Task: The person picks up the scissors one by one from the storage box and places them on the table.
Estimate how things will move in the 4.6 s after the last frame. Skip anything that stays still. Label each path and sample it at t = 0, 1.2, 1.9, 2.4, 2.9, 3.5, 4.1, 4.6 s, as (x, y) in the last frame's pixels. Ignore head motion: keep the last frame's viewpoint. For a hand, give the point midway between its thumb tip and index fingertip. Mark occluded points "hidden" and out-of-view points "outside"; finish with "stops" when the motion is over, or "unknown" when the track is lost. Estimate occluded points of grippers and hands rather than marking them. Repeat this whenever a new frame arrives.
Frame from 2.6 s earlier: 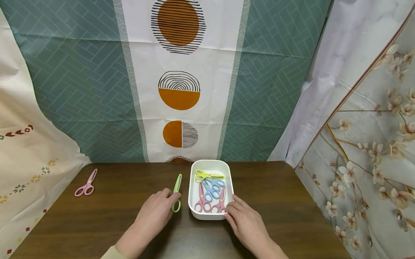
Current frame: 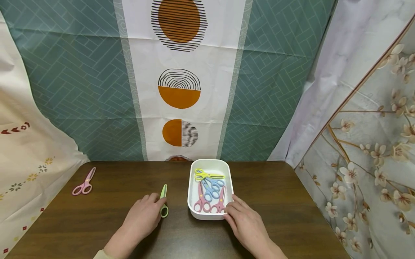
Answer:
green scissors: (163, 200) (162, 200) (162, 200) (161, 199) (158, 196) (147, 191) (138, 187) (134, 184)
left hand: (160, 209) (168, 218) (168, 219) (167, 218) (163, 214) (154, 207) (145, 201) (141, 198)

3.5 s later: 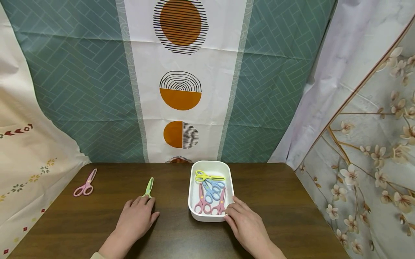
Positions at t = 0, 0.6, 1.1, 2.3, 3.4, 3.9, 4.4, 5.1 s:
green scissors: (148, 192) (139, 188) (134, 186) (122, 179) (109, 178) (106, 178) stops
left hand: (154, 209) (146, 202) (141, 199) (128, 190) (117, 188) (115, 188) stops

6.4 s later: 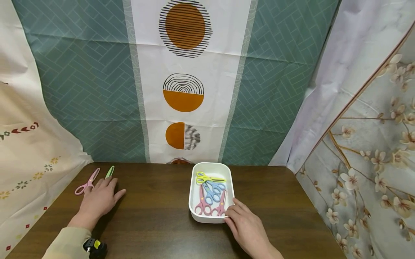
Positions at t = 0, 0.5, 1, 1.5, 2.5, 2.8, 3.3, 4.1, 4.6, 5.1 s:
left hand: (117, 186) (131, 186) (146, 186) (159, 187) (184, 192) (191, 193) (198, 193) (206, 189) (209, 185) (210, 185)

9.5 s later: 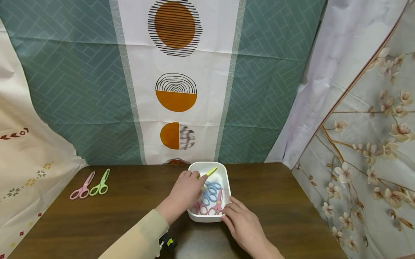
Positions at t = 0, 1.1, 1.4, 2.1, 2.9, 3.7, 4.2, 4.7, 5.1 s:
yellow scissors: (206, 176) (185, 181) (176, 185) (167, 193) (161, 200) (158, 200) stops
left hand: (202, 185) (181, 191) (173, 195) (163, 203) (158, 211) (155, 211) (154, 211) (157, 214) (159, 221)

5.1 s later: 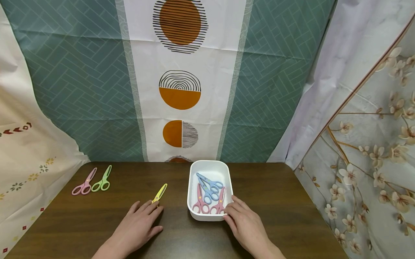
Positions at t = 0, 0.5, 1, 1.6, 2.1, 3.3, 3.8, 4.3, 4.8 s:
yellow scissors: (156, 199) (156, 199) (156, 199) (157, 199) (153, 196) (139, 181) (136, 179) (130, 176) (126, 175)
left hand: (160, 219) (156, 217) (158, 218) (160, 221) (158, 216) (146, 197) (142, 194) (137, 190) (132, 188)

